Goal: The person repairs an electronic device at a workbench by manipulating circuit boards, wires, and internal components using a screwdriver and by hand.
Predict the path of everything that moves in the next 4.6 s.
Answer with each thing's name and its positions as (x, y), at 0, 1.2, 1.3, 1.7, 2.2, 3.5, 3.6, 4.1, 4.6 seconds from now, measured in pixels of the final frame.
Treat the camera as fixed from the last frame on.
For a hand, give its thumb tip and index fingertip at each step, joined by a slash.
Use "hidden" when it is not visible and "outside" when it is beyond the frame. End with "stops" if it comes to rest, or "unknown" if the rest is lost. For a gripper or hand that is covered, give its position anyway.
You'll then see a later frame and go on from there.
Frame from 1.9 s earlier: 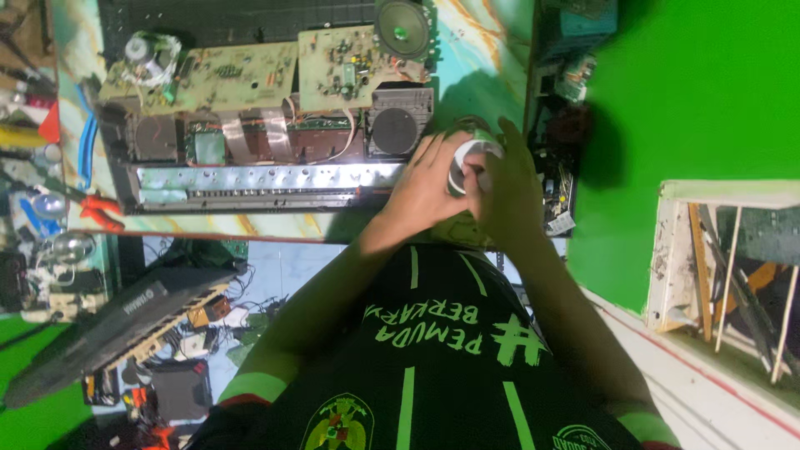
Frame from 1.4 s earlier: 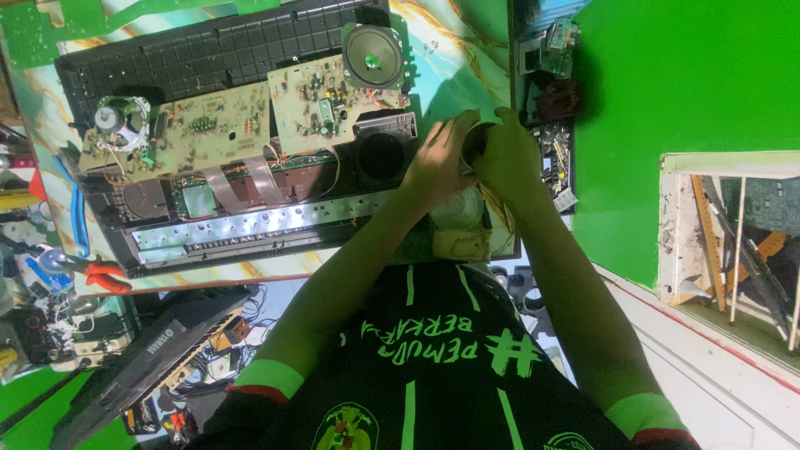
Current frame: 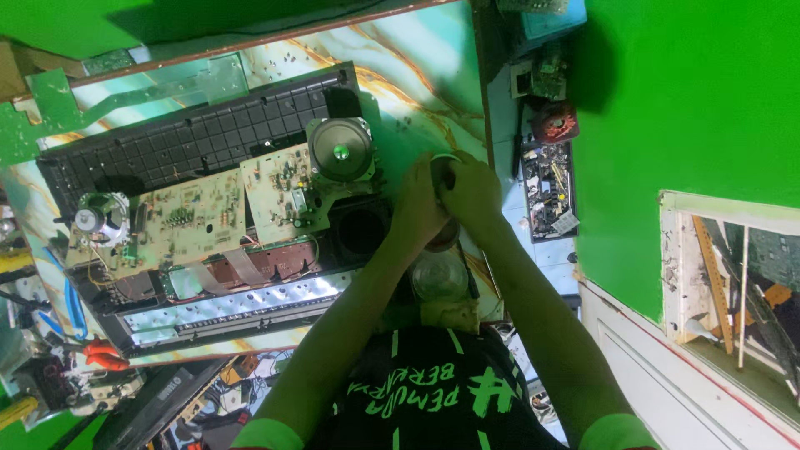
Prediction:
small white cup: (444, 172) (401, 230) (401, 230) (401, 230) (401, 230) hidden hidden hidden hidden
small metal screw: hidden (378, 308) (373, 330) (333, 410) outside hidden hidden (335, 407) hidden
left hand: (454, 194)/(432, 150) (372, 308)/(381, 297) (367, 328)/(373, 315) (333, 402)/(344, 388) outside (288, 397)/(302, 396) (298, 400)/(311, 402) (330, 399)/(338, 395) (343, 365)/(344, 354)
right hand: (441, 183)/(447, 168) (380, 322)/(380, 313) (375, 344)/(372, 337) (342, 428)/(333, 426) outside (298, 449)/(283, 439) (307, 441)/(298, 432) (339, 428)/(341, 421) (359, 376)/(359, 375)

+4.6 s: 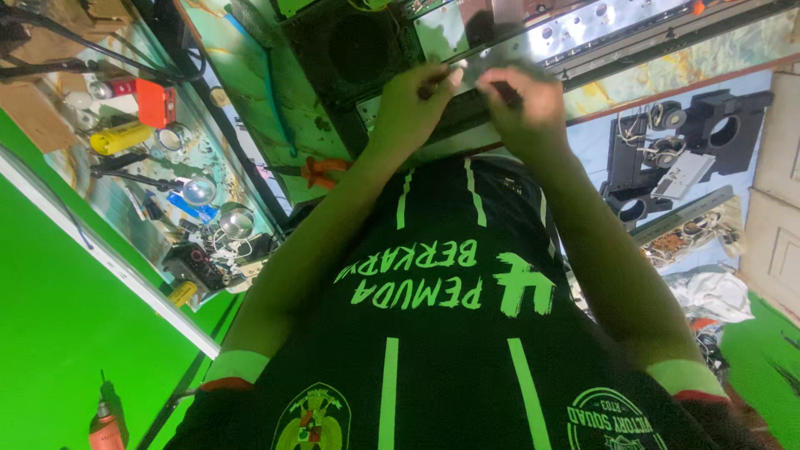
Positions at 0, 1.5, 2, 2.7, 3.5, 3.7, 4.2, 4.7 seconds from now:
left hand: (457, 78)/(455, 75) (466, 66)/(452, 34) (465, 65)/(446, 42) (467, 66)/(447, 40) (449, 64)/(447, 53) (452, 72)/(445, 72) (480, 46)/(481, 34) outside
right hand: (482, 86)/(481, 86) (486, 58)/(495, 63) (486, 55)/(492, 60) (487, 48)/(490, 54) (495, 70)/(499, 72) (492, 74)/(499, 75) (527, 40)/(533, 24) outside

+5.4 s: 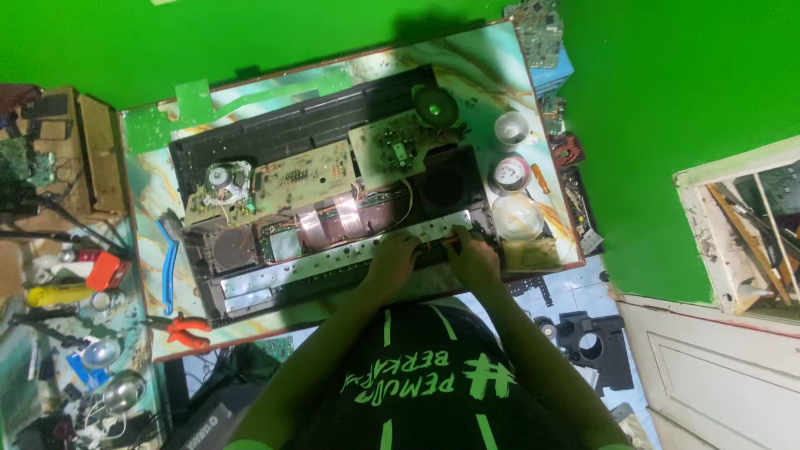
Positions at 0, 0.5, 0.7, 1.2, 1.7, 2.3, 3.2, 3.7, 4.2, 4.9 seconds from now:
orange and black screwdriver: (449, 240) (429, 252) (415, 260) (408, 294) (448, 326) (443, 317) (442, 313) (442, 312) (434, 290) (410, 271)
left hand: (419, 255)/(419, 247) (419, 263)/(421, 255) (409, 273)/(411, 259) (401, 280)/(407, 260) (416, 276)/(410, 250) (407, 273)/(402, 252) (412, 271)/(403, 253) (414, 272)/(403, 255) (409, 271)/(403, 257) (397, 279)/(397, 250)
right hand: (449, 251)/(457, 232) (447, 253)/(452, 240) (445, 254)/(446, 252) (428, 277)/(428, 272) (428, 279)/(426, 275) (423, 275)/(421, 274) (421, 276)/(424, 276) (419, 275)/(422, 275) (417, 269)/(429, 267) (415, 267)/(418, 265)

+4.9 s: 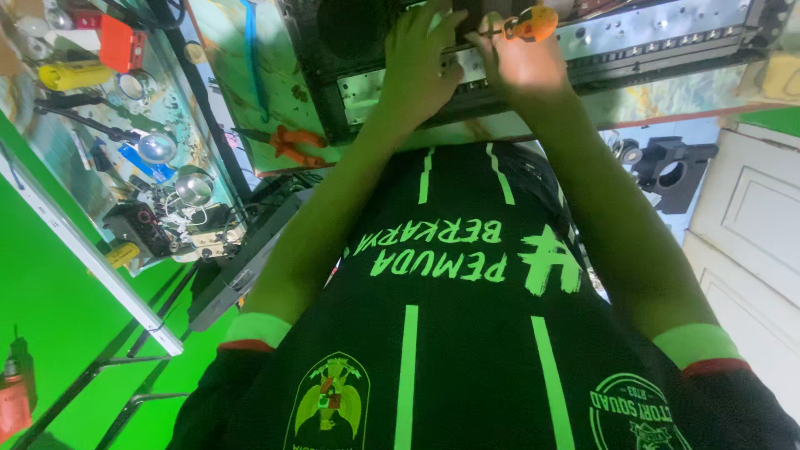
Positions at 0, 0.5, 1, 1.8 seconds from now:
orange and black screwdriver: (525, 26) (505, 44) (487, 11) (489, 25)
left hand: (457, 65)/(463, 11) (506, 57)/(503, 21) (484, 35)/outside (491, 37)/outside
right hand: (487, 45)/(492, 41) (486, 53)/(484, 32) (530, 27)/outside (504, 21)/outside

